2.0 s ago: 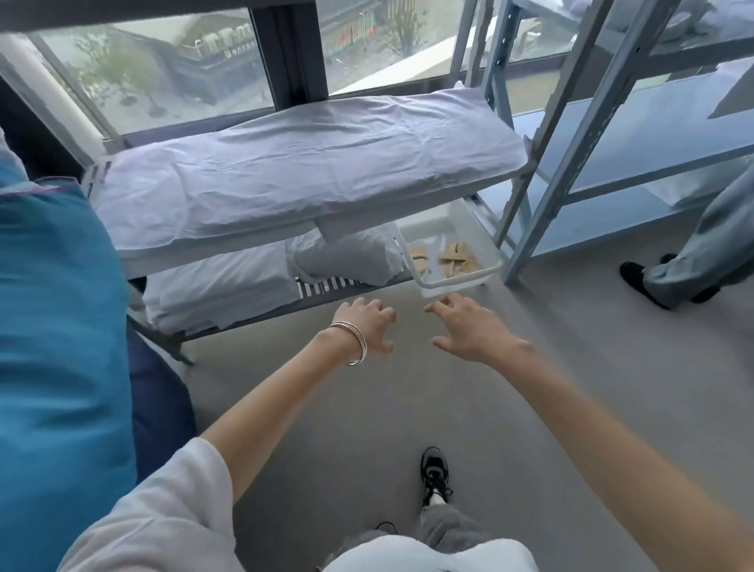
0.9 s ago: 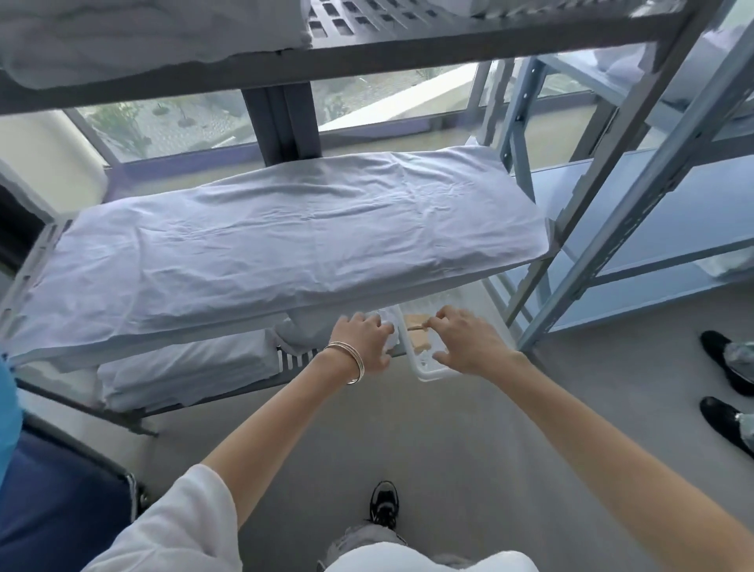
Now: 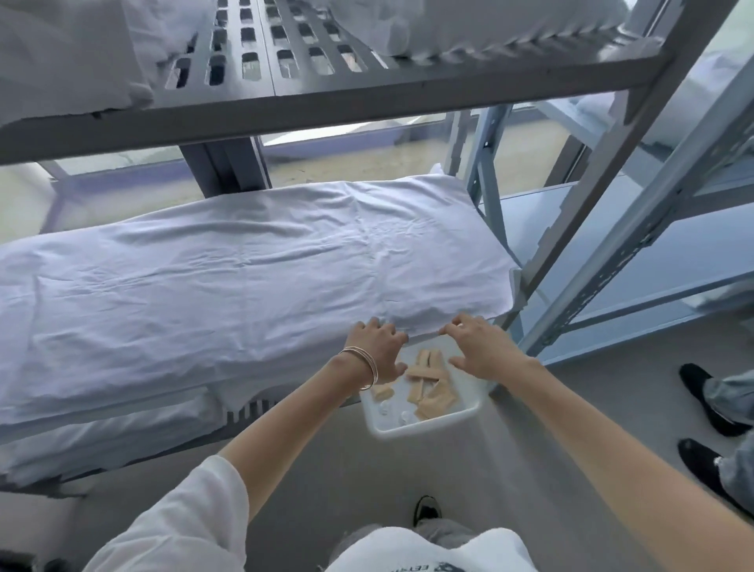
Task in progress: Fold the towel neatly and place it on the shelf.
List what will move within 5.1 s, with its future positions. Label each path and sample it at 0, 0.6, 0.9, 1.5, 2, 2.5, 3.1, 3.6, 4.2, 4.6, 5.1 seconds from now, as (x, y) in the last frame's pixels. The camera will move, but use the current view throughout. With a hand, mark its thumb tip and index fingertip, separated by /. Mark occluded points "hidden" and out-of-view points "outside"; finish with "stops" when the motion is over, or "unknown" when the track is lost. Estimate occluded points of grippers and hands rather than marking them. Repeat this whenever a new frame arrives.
white towel: (236, 295) (236, 295) (236, 295) (236, 295) (335, 257) (326, 252) (311, 260) (310, 266) (267, 260) (245, 265) (216, 269)
left hand: (408, 359)/(405, 331) (457, 319)/(455, 297) (467, 312)/(465, 292) (487, 310)/(475, 294) (489, 292)/(466, 276) (462, 264)/(444, 253) (444, 257)/(435, 257) (411, 254)/(401, 249) (360, 268)/(360, 268) (304, 293)/(305, 293) (260, 303)/(258, 302)
right hand: (448, 354)/(440, 327) (506, 307)/(493, 292) (522, 299)/(504, 291) (530, 285)/(495, 274) (488, 265)/(478, 260) (466, 251)/(457, 245) (452, 232)/(434, 230) (409, 255)/(410, 254) (383, 261)/(374, 257) (378, 275)/(360, 257) (343, 285)/(324, 258)

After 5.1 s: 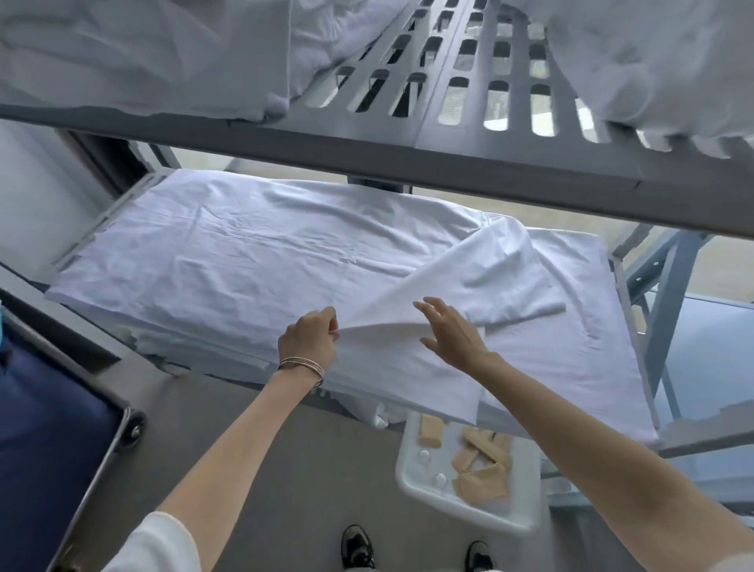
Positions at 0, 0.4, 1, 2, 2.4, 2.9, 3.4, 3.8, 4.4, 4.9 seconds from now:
white towel: (306, 277) (287, 281) (297, 276) (225, 277) (227, 269) (207, 270) (196, 259) (240, 262) (246, 270) (236, 269)
left hand: (331, 327)/(330, 326) (273, 329)/(269, 329) (231, 303)/(227, 305) (107, 305)/(108, 286) (115, 290)/(110, 275) (78, 267)/(67, 258) (49, 262)/(46, 255) (144, 276)/(146, 264) (168, 288)/(185, 261) (149, 278)/(163, 252)
right hand: (425, 339)/(418, 301) (348, 332)/(349, 300) (332, 270)/(326, 272) (207, 235)/(188, 232) (188, 202)/(167, 206) (149, 198)/(127, 197) (98, 216)/(79, 207) (181, 276)/(160, 259) (167, 186)/(170, 188) (183, 233)/(158, 210)

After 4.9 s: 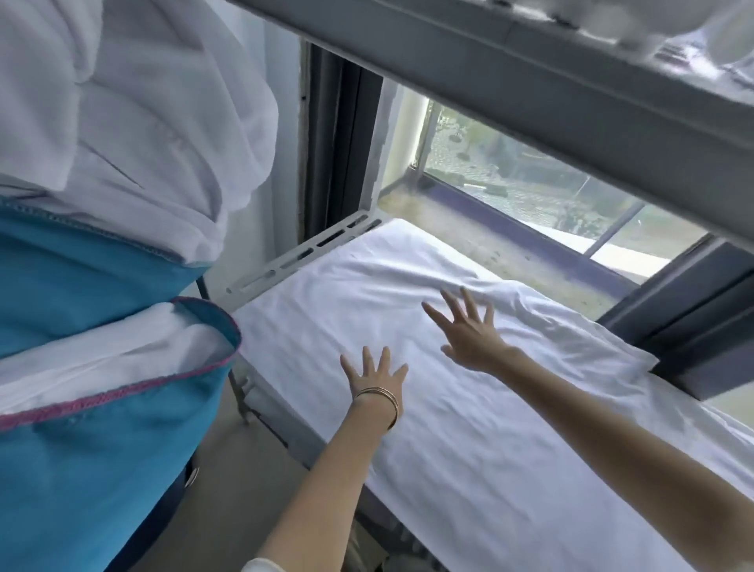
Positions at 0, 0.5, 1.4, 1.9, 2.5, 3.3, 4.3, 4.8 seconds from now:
white towel: (436, 377) (436, 377) (439, 377) (443, 362) (427, 378) (424, 379) (422, 385) (428, 387)
left hand: (380, 391)/(403, 354) (472, 555)/(486, 502) outside/(603, 555) outside outside/(547, 532) outside/(465, 532) (587, 566)/(594, 519) (620, 568)/(622, 523)
right hand: (445, 345)/(426, 300) (565, 533)/(539, 470) outside/(634, 549) (637, 478)/(624, 465) (586, 511)/(587, 509) (636, 510)/(629, 502) (690, 563)/(683, 547) (642, 519)/(634, 538)

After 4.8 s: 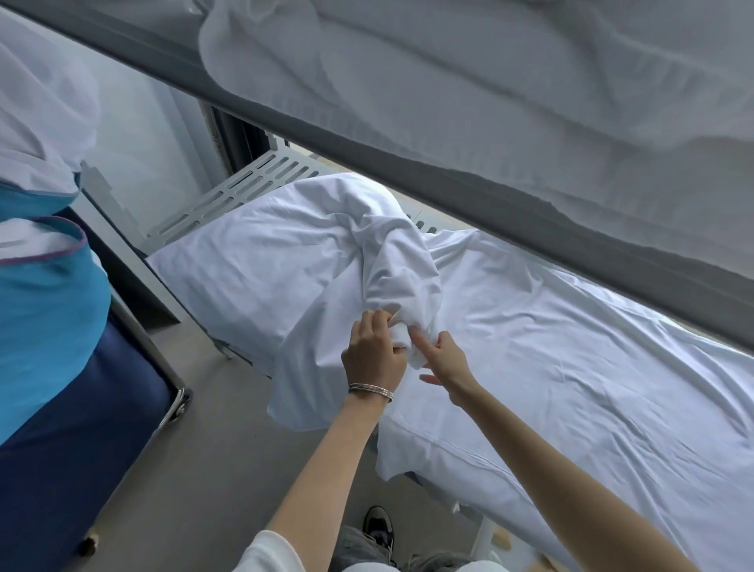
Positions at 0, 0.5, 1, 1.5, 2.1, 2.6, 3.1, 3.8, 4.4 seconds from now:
white towel: (312, 283) (315, 283) (318, 284) (325, 282) (326, 282) (314, 288) (340, 292) (380, 325) (353, 459)
left hand: (388, 356)/(390, 329) (373, 340)/(393, 316) (372, 332)/(397, 323) (375, 331)/(395, 313) (360, 330)/(383, 312) (397, 346)/(410, 328) (347, 399)/(350, 383) (224, 425)/(245, 402) (180, 530)/(195, 521)
right hand: (410, 327)/(421, 346) (454, 354)/(453, 345) (464, 339)/(461, 329) (480, 312)/(496, 301) (475, 355)/(472, 349) (437, 335)/(433, 312) (507, 313)/(503, 309) (618, 356)/(591, 336) (604, 485)/(572, 484)

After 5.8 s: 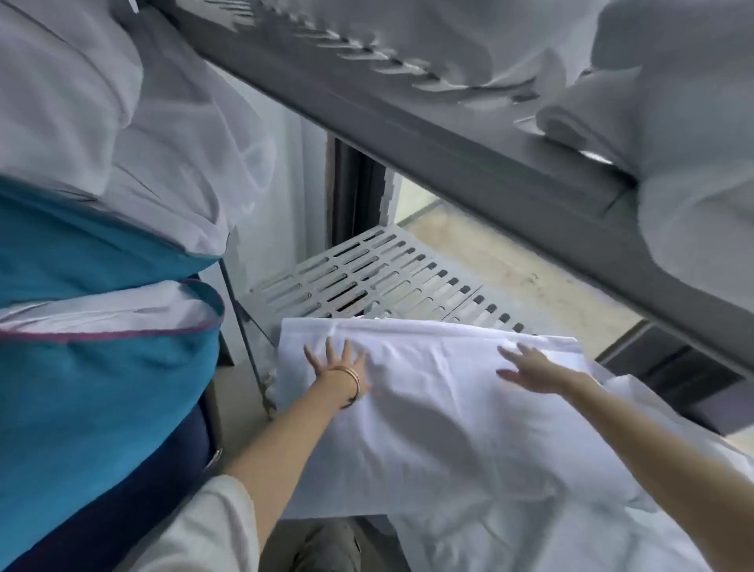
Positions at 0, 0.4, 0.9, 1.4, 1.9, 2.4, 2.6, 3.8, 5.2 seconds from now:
white towel: (442, 413) (436, 412) (453, 412) (439, 419) (442, 418) (438, 410) (444, 397) (435, 438) (438, 492)
left hand: (361, 373)/(361, 337) (405, 518)/(409, 447) (368, 433)/(386, 431) (355, 485)/(391, 461) (319, 477)/(348, 465) (320, 423)/(352, 406) (315, 404)/(347, 393) (423, 560)/(438, 510) (404, 438)/(392, 338)
right hand: (492, 361)/(509, 344) (519, 478)/(519, 443) (617, 453)/(578, 434) (536, 552)/(501, 461) (592, 485)/(560, 444) (501, 526)/(504, 443) (539, 446)/(514, 390) (548, 562)/(510, 465) (490, 436)/(506, 438)

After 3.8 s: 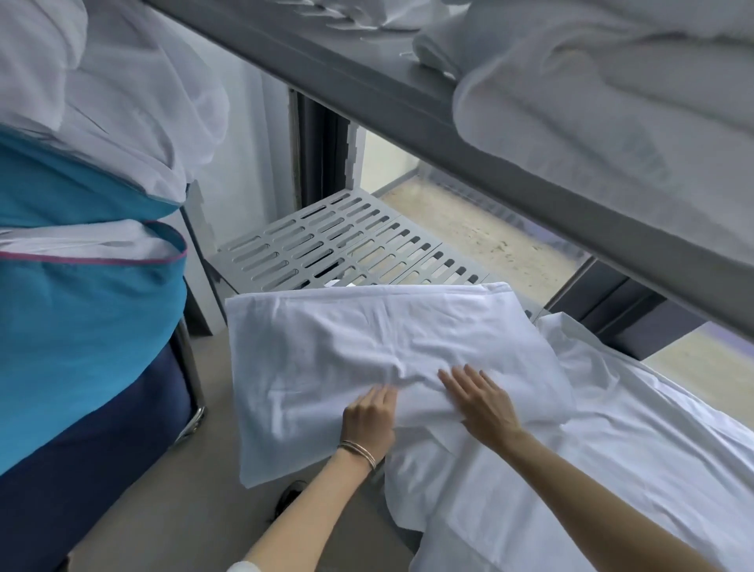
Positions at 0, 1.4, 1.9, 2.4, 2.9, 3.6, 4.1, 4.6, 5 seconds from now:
white towel: (389, 366) (372, 380) (368, 389) (372, 405) (396, 256) (373, 339) (373, 339) (373, 339) (389, 320)
left hand: (377, 460)/(391, 423) (347, 345)/(342, 272) (335, 339)/(355, 308) (292, 348)/(321, 312) (303, 276)/(320, 290) (365, 368)/(368, 368) (362, 316)/(362, 292) (353, 406)/(363, 359) (331, 342)/(343, 331)
right hand: (481, 456)/(453, 385) (409, 328)/(422, 330) (490, 382)/(506, 310) (462, 393)/(470, 351) (478, 355)/(454, 324) (372, 350)/(388, 336) (461, 329)/(475, 318) (387, 433)/(407, 398) (427, 401)/(428, 358)

